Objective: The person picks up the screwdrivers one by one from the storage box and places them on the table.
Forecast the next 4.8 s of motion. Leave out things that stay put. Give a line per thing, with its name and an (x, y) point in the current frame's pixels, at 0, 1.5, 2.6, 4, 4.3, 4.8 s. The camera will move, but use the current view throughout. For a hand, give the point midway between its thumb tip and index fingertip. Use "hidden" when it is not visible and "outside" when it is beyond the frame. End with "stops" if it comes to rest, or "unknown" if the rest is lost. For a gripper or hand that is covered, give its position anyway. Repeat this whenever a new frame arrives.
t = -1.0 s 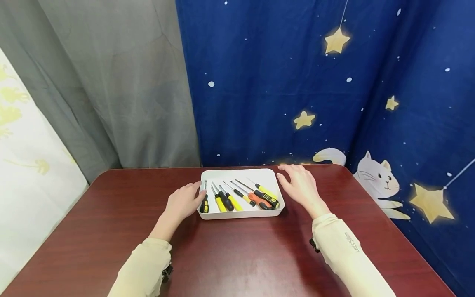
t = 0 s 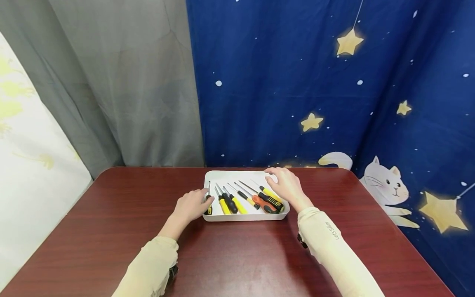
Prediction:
right hand: (261, 175) (257, 187) stops

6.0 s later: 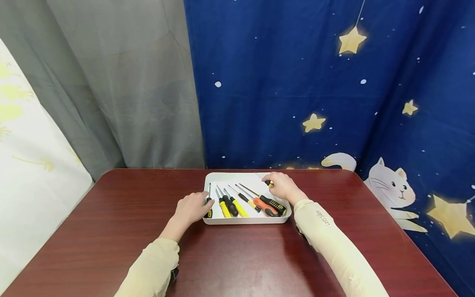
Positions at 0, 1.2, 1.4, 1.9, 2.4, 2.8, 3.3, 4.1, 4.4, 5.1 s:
yellow-handled screwdriver with black collar: (272, 185) (281, 179) (284, 179) (291, 178) (297, 178) (301, 178) (308, 178) (315, 182) (318, 183) (322, 189)
right hand: (263, 184) (273, 178) (275, 178) (282, 177) (288, 177) (293, 177) (299, 177) (307, 181) (309, 181) (314, 187)

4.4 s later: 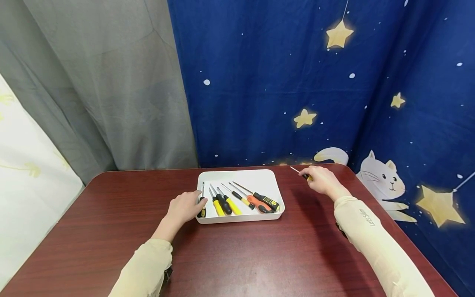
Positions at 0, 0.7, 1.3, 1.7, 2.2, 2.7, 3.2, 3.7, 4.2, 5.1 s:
yellow-handled screwdriver with black collar: (310, 178) (314, 184) (316, 190) (317, 193) (318, 196) stops
right hand: (301, 177) (306, 183) (308, 189) (310, 192) (310, 196) (310, 197) (310, 197) (310, 197) (310, 196) (304, 185)

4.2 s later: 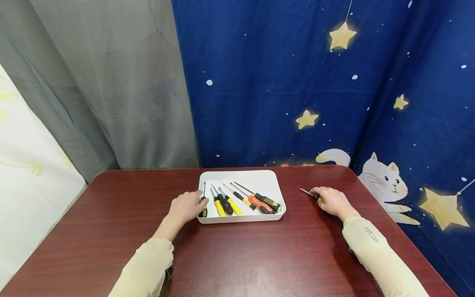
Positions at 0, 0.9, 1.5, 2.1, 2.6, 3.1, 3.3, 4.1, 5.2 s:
right hand: (311, 197) (306, 187) (302, 183) (296, 182) (292, 180) (285, 179) (282, 179) (274, 181) (261, 186)

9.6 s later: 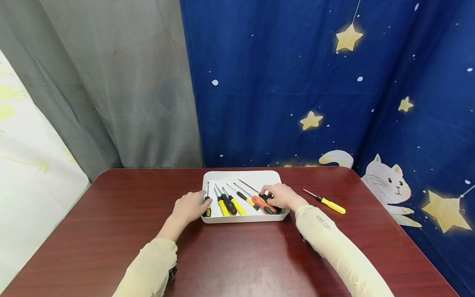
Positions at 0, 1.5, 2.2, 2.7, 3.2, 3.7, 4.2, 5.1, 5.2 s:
long screwdriver with black, yellow-dotted handle: (264, 196) (261, 189) (266, 187) (270, 186) (275, 186) (283, 186) (293, 186) (309, 190) (311, 190)
right hand: (261, 199) (260, 193) (266, 191) (269, 190) (274, 190) (283, 190) (293, 190) (309, 193) (311, 194)

